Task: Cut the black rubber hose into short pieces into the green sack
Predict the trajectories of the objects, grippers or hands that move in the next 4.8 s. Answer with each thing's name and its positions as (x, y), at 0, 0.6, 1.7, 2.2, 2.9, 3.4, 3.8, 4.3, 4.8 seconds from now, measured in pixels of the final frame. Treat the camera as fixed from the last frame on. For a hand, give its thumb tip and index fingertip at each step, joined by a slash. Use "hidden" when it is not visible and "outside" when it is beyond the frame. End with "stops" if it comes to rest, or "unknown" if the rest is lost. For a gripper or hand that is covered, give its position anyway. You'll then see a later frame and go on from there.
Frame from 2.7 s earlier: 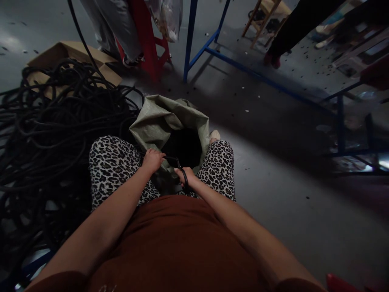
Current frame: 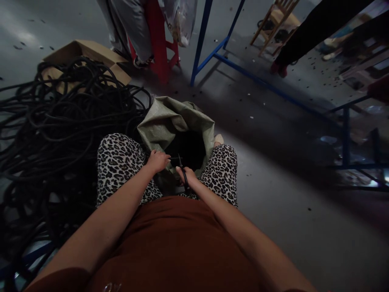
black-handled scissors: (183, 170) (184, 172) (181, 171) (181, 171) (182, 172) (184, 174) (185, 172) (205, 161) (208, 166)
long black rubber hose: (173, 158) (173, 160) (173, 158) (174, 160) (173, 161) (143, 134) (144, 144) (146, 161) (148, 170)
left hand: (170, 160)/(170, 159) (170, 161)/(171, 159) (170, 159)/(171, 157) (171, 160)/(172, 159) (170, 161)/(172, 160) (147, 132)/(146, 127) unknown
right hand: (175, 167)/(178, 173) (176, 170)/(178, 177) (173, 169)/(177, 174) (174, 168)/(177, 174) (174, 171)/(177, 178) (177, 170)/(178, 175) (177, 167)/(180, 172) (197, 147)/(189, 152) (197, 165)/(194, 159)

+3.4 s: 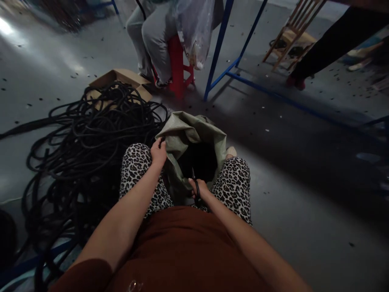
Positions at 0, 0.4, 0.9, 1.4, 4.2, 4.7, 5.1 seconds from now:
black-handled scissors: (196, 184) (197, 183) (217, 172) (221, 177) hidden hidden (264, 170)
long black rubber hose: (160, 144) (161, 153) (163, 169) (164, 177) (72, 115) (168, 67) (185, 132)
right hand: (189, 179)/(190, 185) (190, 176)/(192, 182) (210, 159)/(202, 162) (210, 175)/(207, 170) unknown

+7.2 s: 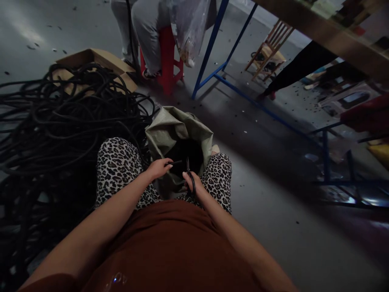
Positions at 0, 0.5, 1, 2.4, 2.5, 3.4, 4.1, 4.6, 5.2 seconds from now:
black-handled scissors: (190, 175) (186, 176) (186, 177) (185, 177) (184, 175) (185, 177) (182, 176) (186, 178) (185, 181)
left hand: (172, 165)/(174, 162) (174, 164)/(176, 162) (174, 167)/(178, 163) (176, 168)/(177, 165) (176, 168)/(178, 166) (171, 166)/(172, 163) (173, 169)/(175, 166) (171, 169)/(173, 166) (169, 170)/(170, 169)
right hand: (183, 173)/(184, 175) (180, 176)/(180, 177) (179, 176)/(180, 178) (178, 175)/(180, 179) (178, 175)/(181, 180) (179, 173)/(179, 180) (176, 175)/(178, 181) (180, 174)/(180, 181) (178, 178)/(179, 184)

